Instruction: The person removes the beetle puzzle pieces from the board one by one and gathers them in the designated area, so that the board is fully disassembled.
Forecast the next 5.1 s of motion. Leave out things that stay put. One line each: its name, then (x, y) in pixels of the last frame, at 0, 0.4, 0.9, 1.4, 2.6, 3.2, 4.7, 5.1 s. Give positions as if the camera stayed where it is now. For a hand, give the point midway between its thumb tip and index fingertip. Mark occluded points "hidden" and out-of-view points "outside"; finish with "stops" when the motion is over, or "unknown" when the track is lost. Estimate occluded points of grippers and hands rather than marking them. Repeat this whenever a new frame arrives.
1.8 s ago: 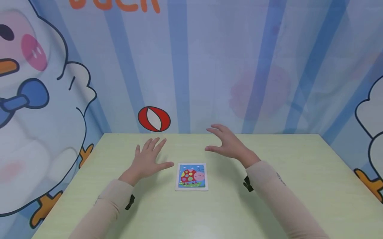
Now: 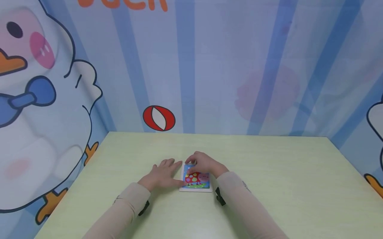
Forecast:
blue corner puzzle piece with red and yellow patch: (188, 168) (188, 168) (188, 168) (188, 168) (188, 167) (190, 165) (250, 169) (250, 169)
right hand: (186, 165) (186, 165) (186, 165) (186, 165) (186, 164) (189, 160) (244, 161) (244, 161)

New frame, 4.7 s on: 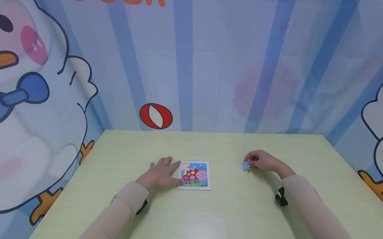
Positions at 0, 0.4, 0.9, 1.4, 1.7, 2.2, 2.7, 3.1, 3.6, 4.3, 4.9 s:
right hand: (241, 159) (241, 159) (241, 160) (238, 153) (230, 151) (212, 153) (197, 160) (192, 162) (190, 164) stops

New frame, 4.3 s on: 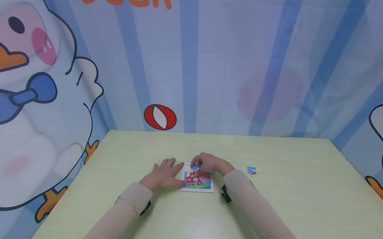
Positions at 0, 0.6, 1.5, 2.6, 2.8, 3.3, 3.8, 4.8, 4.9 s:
blue edge puzzle piece with red bottom: (196, 168) (196, 167) (196, 167) (217, 162) (225, 161) (252, 166) (267, 168) stops
right hand: (193, 167) (193, 167) (195, 162) (214, 156) (222, 155) (246, 159) (259, 161) stops

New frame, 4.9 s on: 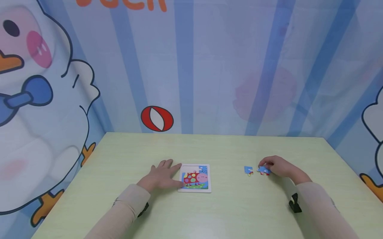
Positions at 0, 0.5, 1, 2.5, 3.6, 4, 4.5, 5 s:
right hand: (257, 163) (257, 163) (254, 159) (205, 158) (199, 167) stops

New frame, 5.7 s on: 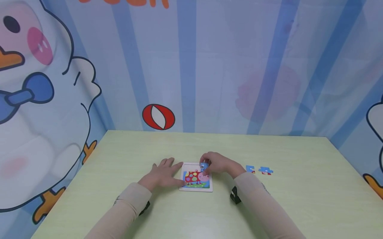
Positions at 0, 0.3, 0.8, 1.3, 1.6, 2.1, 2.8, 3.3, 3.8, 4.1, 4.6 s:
blue corner puzzle piece with white clouds: (205, 166) (203, 167) (204, 166) (210, 163) (220, 162) (241, 163) (268, 164) (279, 165) (282, 168) stops
right hand: (201, 165) (201, 164) (202, 160) (208, 157) (216, 156) (235, 157) (260, 157) (268, 159) (273, 161) (275, 163) (276, 164)

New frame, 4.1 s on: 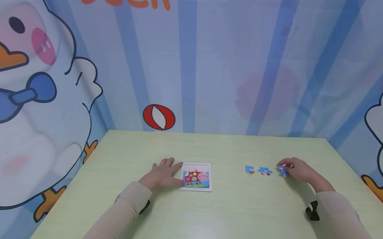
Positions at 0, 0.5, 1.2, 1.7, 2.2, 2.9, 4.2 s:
right hand: (274, 163) (275, 165) (273, 165) (273, 163) (262, 149) (222, 148) (185, 167)

